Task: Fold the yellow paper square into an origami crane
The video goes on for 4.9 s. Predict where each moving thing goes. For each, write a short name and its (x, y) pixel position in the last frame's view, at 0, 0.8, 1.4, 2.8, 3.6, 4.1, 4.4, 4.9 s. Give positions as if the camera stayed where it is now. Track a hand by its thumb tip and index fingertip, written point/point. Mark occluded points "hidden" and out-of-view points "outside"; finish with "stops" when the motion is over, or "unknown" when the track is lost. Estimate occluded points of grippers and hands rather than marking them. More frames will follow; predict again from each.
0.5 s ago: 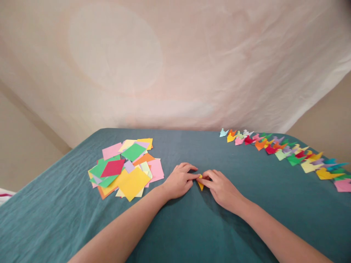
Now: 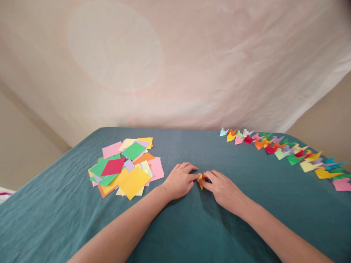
folded yellow origami paper: (201, 182) (201, 180) (200, 179) (192, 162) (194, 163) stops
left hand: (193, 181)/(202, 178) (192, 183)/(202, 176) (199, 174)/(200, 173) (193, 155)/(193, 158) (193, 157)/(196, 158) (193, 158)/(194, 151) (192, 157)/(193, 149) (192, 172)/(196, 163)
right hand: (209, 185)/(198, 182) (212, 193)/(200, 189) (211, 191)/(199, 188) (201, 187)/(194, 174) (197, 172)/(191, 166) (196, 177)/(191, 168) (198, 180)/(191, 170) (199, 179)/(191, 171)

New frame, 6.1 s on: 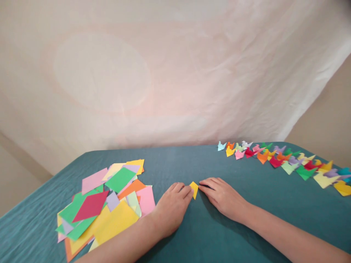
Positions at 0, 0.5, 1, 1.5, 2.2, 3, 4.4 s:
left hand: (186, 204)/(196, 194) (184, 206)/(196, 197) (184, 195)/(193, 195) (185, 197)/(196, 192) (181, 196)/(195, 191) (180, 195)/(195, 190) (187, 199)/(197, 190)
right hand: (207, 193)/(197, 189) (209, 192)/(196, 186) (199, 208)/(189, 190) (199, 211)/(190, 195) (206, 202)/(197, 201) (205, 201)/(195, 189) (204, 197)/(193, 184)

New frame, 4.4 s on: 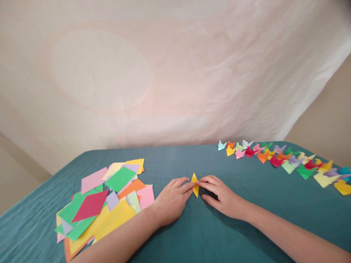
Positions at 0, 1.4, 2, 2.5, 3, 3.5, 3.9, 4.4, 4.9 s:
right hand: (205, 196)/(194, 184) (200, 198)/(194, 187) (199, 198)/(192, 187) (200, 201)/(193, 189) stops

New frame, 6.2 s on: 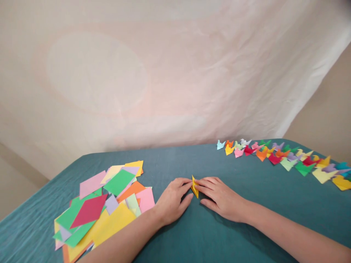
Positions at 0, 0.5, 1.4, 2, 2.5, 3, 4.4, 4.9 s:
left hand: (193, 195)/(198, 185) (197, 205)/(201, 186) (196, 207)/(202, 191) (197, 205)/(199, 192) (197, 205)/(198, 194) (198, 207)/(197, 195) (193, 198)/(195, 187) (197, 207)/(201, 186)
right hand: (201, 203)/(193, 188) (203, 201)/(195, 190) (203, 197)/(194, 189) (200, 200)/(191, 187) (199, 203)/(190, 185) (195, 212)/(190, 184) (202, 212)/(194, 187) (204, 206)/(195, 188)

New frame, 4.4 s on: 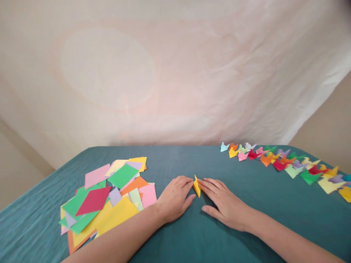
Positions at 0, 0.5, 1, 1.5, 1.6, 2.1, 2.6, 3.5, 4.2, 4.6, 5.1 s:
left hand: (196, 197)/(198, 185) (199, 205)/(203, 186) (198, 205)/(204, 188) (198, 203)/(203, 187) (198, 202)/(202, 187) (197, 202)/(202, 187) (194, 196)/(200, 186) (196, 197)/(202, 191) (194, 190)/(201, 182) (195, 196)/(203, 187) (194, 183)/(198, 185)
right hand: (204, 210)/(197, 186) (206, 205)/(197, 187) (211, 196)/(198, 187) (210, 197)/(198, 187) (210, 197)/(198, 187) (209, 199)/(199, 191) stops

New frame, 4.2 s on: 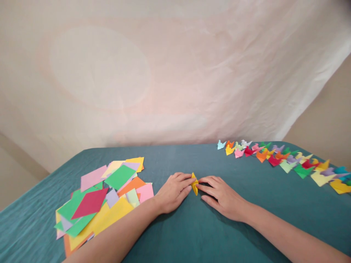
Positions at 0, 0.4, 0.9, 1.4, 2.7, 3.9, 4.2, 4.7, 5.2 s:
left hand: (191, 188)/(198, 181) (193, 195)/(200, 185) (191, 181)/(195, 183) (194, 177)/(194, 177) (193, 180)/(193, 180) (207, 207)/(196, 184) stops
right hand: (204, 198)/(195, 189) (204, 197)/(195, 187) (204, 198)/(195, 187) (204, 197)/(195, 187) (202, 197)/(194, 184) (200, 193)/(194, 186) (199, 191)/(193, 184) (198, 191)/(191, 183) (194, 189)/(190, 178)

